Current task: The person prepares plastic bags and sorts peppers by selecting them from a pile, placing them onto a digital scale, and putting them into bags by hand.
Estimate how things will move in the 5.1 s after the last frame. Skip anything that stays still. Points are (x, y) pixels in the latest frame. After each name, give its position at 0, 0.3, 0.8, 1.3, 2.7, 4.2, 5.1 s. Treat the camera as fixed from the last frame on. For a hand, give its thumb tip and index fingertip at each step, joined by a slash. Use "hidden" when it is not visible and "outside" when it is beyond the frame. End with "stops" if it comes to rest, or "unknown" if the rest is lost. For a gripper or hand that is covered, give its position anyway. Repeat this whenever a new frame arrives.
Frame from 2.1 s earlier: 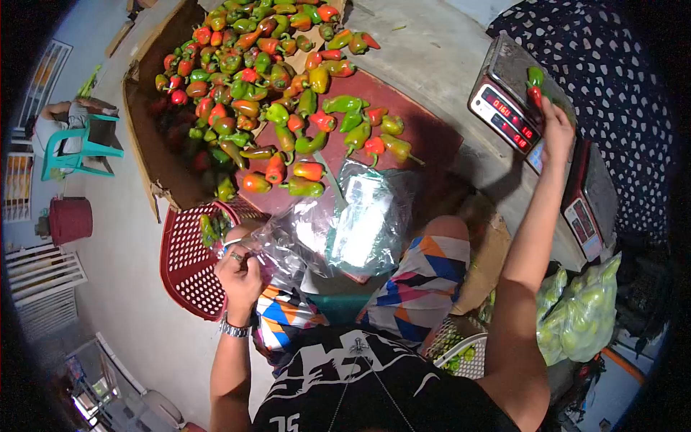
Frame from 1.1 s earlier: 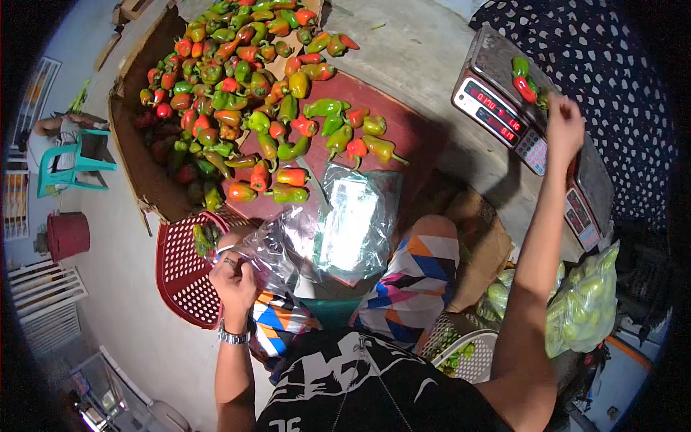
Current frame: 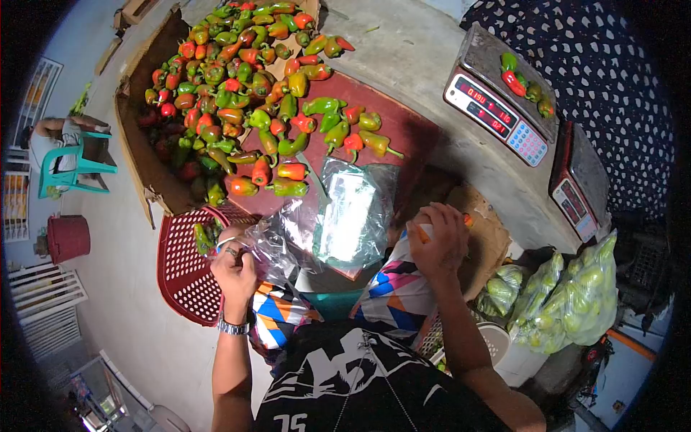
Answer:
stubby green-orange pepper: (546, 107) (546, 107) (543, 103) (355, 117) (262, 151) stops
slender brownish pepper: (244, 157) (244, 157) (244, 157) (244, 157) (537, 105) (530, 108) (280, 125)
right hand: (413, 226)/(428, 211) (461, 190)/(465, 188) (542, 102)/(551, 100) (368, 120)/(365, 108) (538, 112)/(545, 101) (521, 130)/(529, 123) (283, 139)/(295, 138)

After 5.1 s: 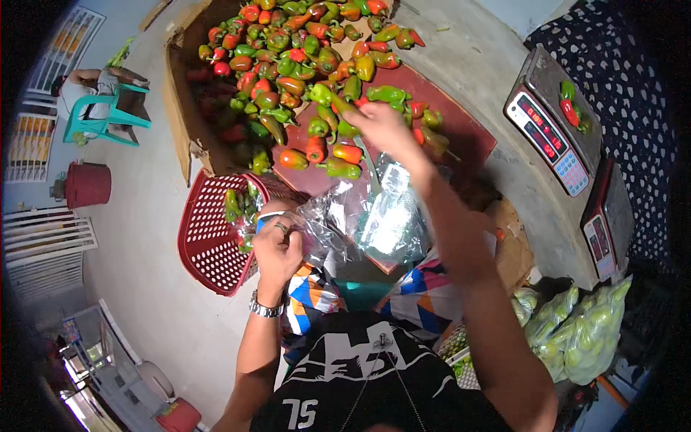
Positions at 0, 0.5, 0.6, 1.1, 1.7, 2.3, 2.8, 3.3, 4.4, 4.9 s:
slender brownish pepper: (343, 105) (307, 112) stops
orange pepper with green patches: (293, 160) (287, 145) (307, 131) (554, 136) (523, 126) (515, 240) (560, 223) (505, 246) hidden hidden
right hand: (349, 119)/(360, 121) (288, 149)/(293, 143) (309, 128)/(301, 130) (556, 129)/(548, 129) (539, 119)/(511, 118) (524, 237)/(520, 233) (553, 228)/(569, 213) (516, 234)/(508, 231) (361, 134)/(362, 123) (376, 121)/(380, 107)

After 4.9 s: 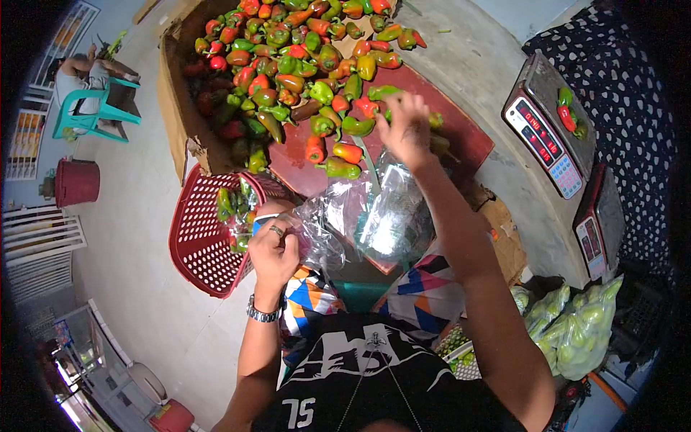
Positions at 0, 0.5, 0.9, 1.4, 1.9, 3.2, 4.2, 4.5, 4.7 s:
clear plastic bag: (314, 225) (313, 227) (326, 223) (332, 219) (330, 219) (323, 224) (307, 231) stops
small green pepper: (399, 100) (401, 86) (452, 100) (580, 149) (574, 140) (572, 136) (380, 118) stops
right hand: (378, 122)/(383, 108) (398, 97)/(400, 77) (454, 108)/(449, 90) (574, 149)/(586, 142) (569, 145)/(582, 139) (568, 136)/(579, 132) (383, 128)/(381, 104) (393, 98)/(395, 83) (392, 92)/(397, 81)

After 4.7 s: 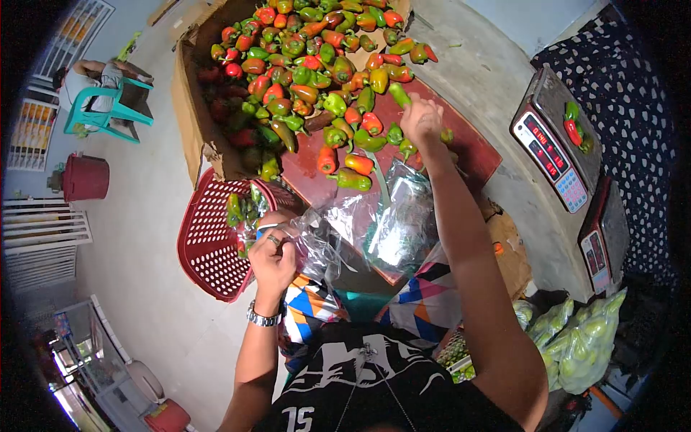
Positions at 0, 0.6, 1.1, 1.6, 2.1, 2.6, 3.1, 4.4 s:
clear plastic bag: (313, 238) (331, 236) (335, 234) (333, 237) (338, 234) stops
long green pepper: (401, 96) (443, 98) (431, 136) (381, 203) (381, 184) (588, 166) (584, 158) (584, 158)
small dark green pepper: (582, 131) (582, 131) (582, 131) (582, 131) (582, 131) (582, 131) (582, 131) (452, 157)
left hand: (286, 242)/(291, 236) (302, 239)/(307, 231) stops
right hand: (403, 106)/(409, 95) (459, 108)/(442, 101) (460, 102)/(440, 102) (377, 173)/(381, 166) (410, 195)/(406, 170) (588, 177)/(597, 162) (591, 165)/(598, 156) (461, 167)/(464, 152)

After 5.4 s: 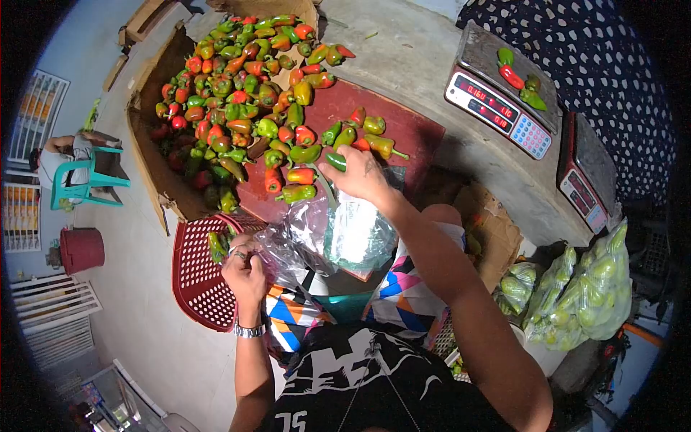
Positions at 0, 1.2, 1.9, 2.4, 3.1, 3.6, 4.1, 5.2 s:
clear plastic bag: (283, 248) (286, 237) (284, 245) (285, 247) (285, 245) (286, 244) (280, 244) (261, 254)
long red pepper: (512, 77) (512, 77) (512, 77) (512, 77) (512, 77) (512, 77) (505, 70) (417, 122)
small dark green pepper: (338, 162) (518, 71) stops
right hand: (327, 161)/(339, 153) (532, 64)/(539, 65) (345, 242)/(353, 240) (353, 222)/(356, 221) (345, 223)/(356, 221) (352, 211)/(358, 210) (504, 70)/(511, 65) (408, 126)/(426, 122)

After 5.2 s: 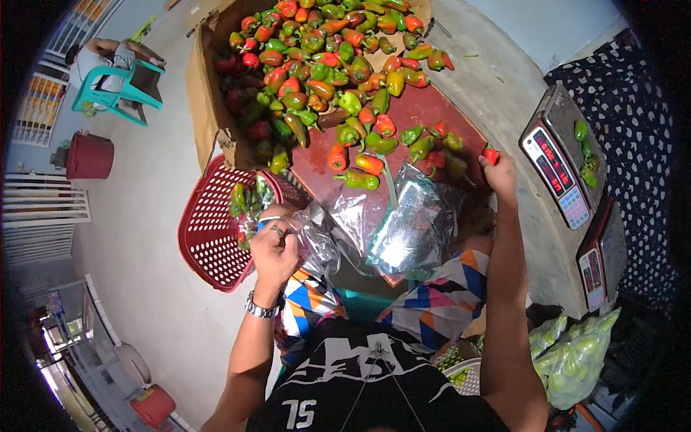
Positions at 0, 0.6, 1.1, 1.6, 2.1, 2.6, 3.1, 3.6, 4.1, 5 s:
clear plastic bag: (313, 233) (317, 236) (318, 236) (329, 233) (328, 235) (328, 233) (328, 234) (336, 234) (347, 233) (385, 169)
slender brownish pepper: (333, 118) (325, 120) (384, 98) (506, 120) (581, 149) stops
long green pepper: (589, 176) (589, 176) (589, 176) (589, 176) (589, 176) (589, 176) (589, 176) (588, 174) (586, 172) (511, 292)
round olive-green pepper: (592, 163) (592, 163) (592, 163) (592, 163) (592, 163) (592, 163) (592, 163) (591, 164) (590, 164) (517, 262)
left hand: (289, 234)/(293, 228) (292, 234)/(298, 228) (289, 234)/(298, 226) (301, 232)/(308, 223) (297, 233)/(303, 227) (296, 236)/(306, 228) (298, 236)/(307, 228) (305, 233)/(313, 225) (316, 230)/(324, 218) (357, 234)/(407, 178)
right hand: (481, 156)/(496, 158) (332, 126)/(336, 119) (392, 102)/(398, 93) (573, 140)/(582, 136) (555, 145)/(563, 138) (405, 211)/(417, 216) (409, 210)/(423, 217) (588, 181)/(598, 144) (581, 186)/(593, 152) (543, 271)/(518, 238)

